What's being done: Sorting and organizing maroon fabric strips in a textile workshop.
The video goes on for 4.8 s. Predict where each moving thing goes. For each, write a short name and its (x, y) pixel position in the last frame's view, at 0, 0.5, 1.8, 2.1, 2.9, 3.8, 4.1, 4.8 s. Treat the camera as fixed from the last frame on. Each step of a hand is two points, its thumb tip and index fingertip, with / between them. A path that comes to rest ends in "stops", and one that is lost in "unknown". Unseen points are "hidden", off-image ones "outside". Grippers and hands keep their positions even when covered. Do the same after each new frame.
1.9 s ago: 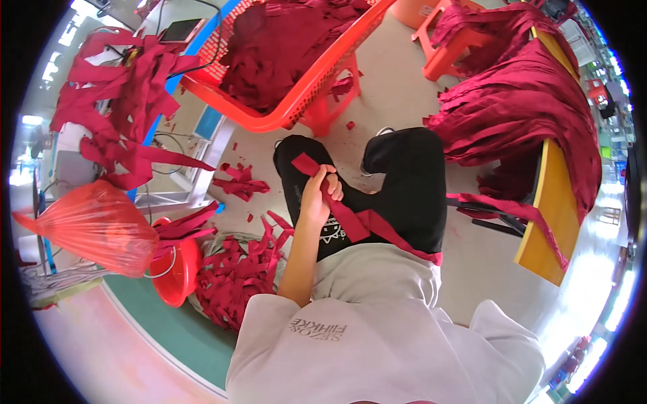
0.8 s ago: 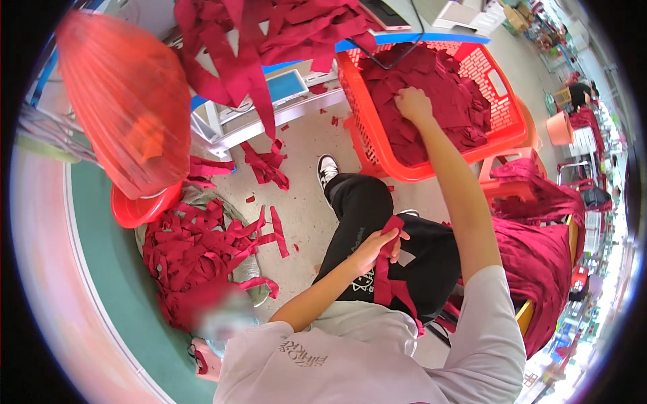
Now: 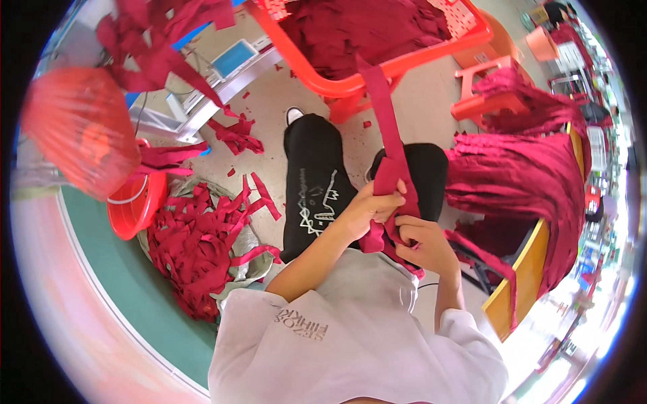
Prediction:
bundle of maroon fabric strips: (374, 234) (346, 229) (330, 223) (325, 226) (334, 220) (336, 218) (334, 220) (353, 209)
maroon fabric strip: (390, 141) (357, 149) (399, 189) (398, 192) (418, 186) (398, 190) (396, 191) hidden
maroon fabric strip: hidden hidden hidden hidden hidden hidden (387, 5) (392, 151)
left hand: (399, 197)/(402, 191) (332, 181)/(351, 196) (276, 156)/(280, 181) (249, 150)/(256, 174) (290, 161)/(296, 175) (290, 163)/(299, 176) (286, 165)/(296, 177) (339, 158)/(349, 174)
right hand: (399, 248)/(411, 243) (381, 216)/(384, 200) (394, 240)/(399, 237) (415, 177)/(424, 167) (433, 232)/(432, 235) (381, 35)/(383, 27) (393, 10)/(392, 8) (403, 248)/(402, 239)

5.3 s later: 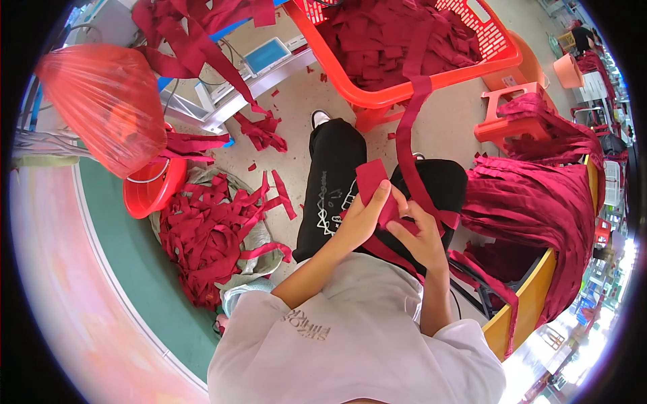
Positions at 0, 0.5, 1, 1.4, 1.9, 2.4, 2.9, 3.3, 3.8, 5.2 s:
bundle of maroon fabric strips: (382, 207) (374, 207) (347, 214) (341, 216) (350, 213) (358, 209) (354, 212) (356, 211) (359, 212) (357, 197)
maroon fabric strip: (405, 151) (396, 148) (400, 154) (413, 155) (421, 226) (413, 226) (408, 224) (410, 225) (413, 228) hidden
maroon fabric strip: hidden hidden hidden hidden hidden hidden hidden (389, 50) outside (397, 122)
left hand: (382, 179)/(400, 201) (378, 184)/(394, 191) (293, 152)/(307, 177) (313, 156)/(321, 177) (310, 159)/(315, 173) (320, 154)/(328, 168) (316, 161)/(325, 174) (319, 156)/(327, 169) (321, 159)/(331, 172) (324, 162)/(349, 171)
right hand: (392, 227)/(397, 213) (387, 218)/(390, 218) (418, 231)/(420, 229) (405, 125)/(401, 116) (442, 235)/(444, 237) (488, 134)/(485, 128) (377, 73)/(368, 61) (374, 29)/(370, 23) outside (371, 208)/(373, 196)

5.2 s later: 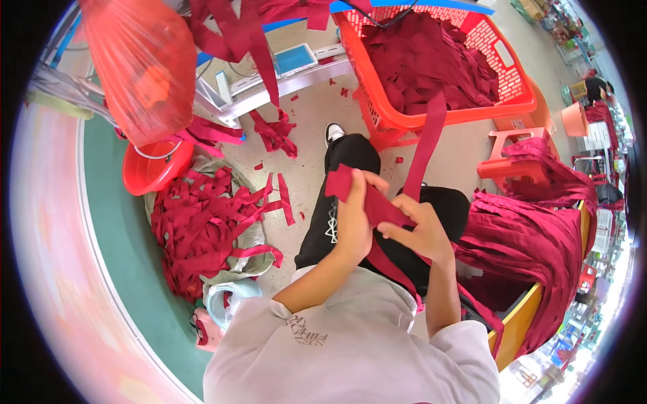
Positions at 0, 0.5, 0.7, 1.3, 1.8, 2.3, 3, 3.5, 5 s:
bundle of maroon fabric strips: (376, 210) (320, 222) (389, 233) (423, 263) (423, 255) (416, 233) (346, 166) (382, 223) (401, 225)
maroon fabric strip: (425, 146) (500, 297) (491, 247) hidden hidden hidden hidden hidden hidden
maroon fabric strip: hidden hidden hidden hidden hidden hidden hidden (421, 69) (449, 200)
left hand: (353, 171)/(374, 184) (189, 165)/(205, 189) (318, 314)/(327, 317) (407, 379)/outside (424, 378)/(440, 399) (455, 367)/(447, 373) (394, 224)/(403, 231) (361, 184)/(366, 189) (396, 165)/(392, 177)
right hand: (387, 222)/(390, 212) (538, 296)/(545, 298) (498, 277)/(500, 272) (411, 314)/(410, 315) (411, 311)/(411, 312) (420, 303)/(421, 304) (492, 161)/(489, 159) (416, 63)/(430, 63) (443, 271)/(447, 270)

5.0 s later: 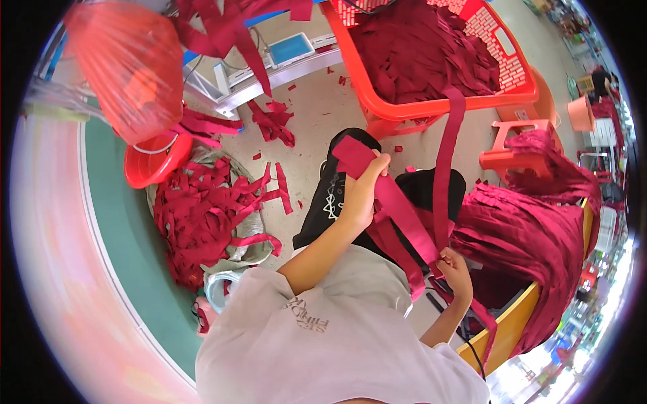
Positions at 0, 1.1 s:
left hand: (382, 156)/(377, 167) (332, 146)/(330, 162)
right hand: (437, 264)/(441, 263) (430, 295)/(429, 293)

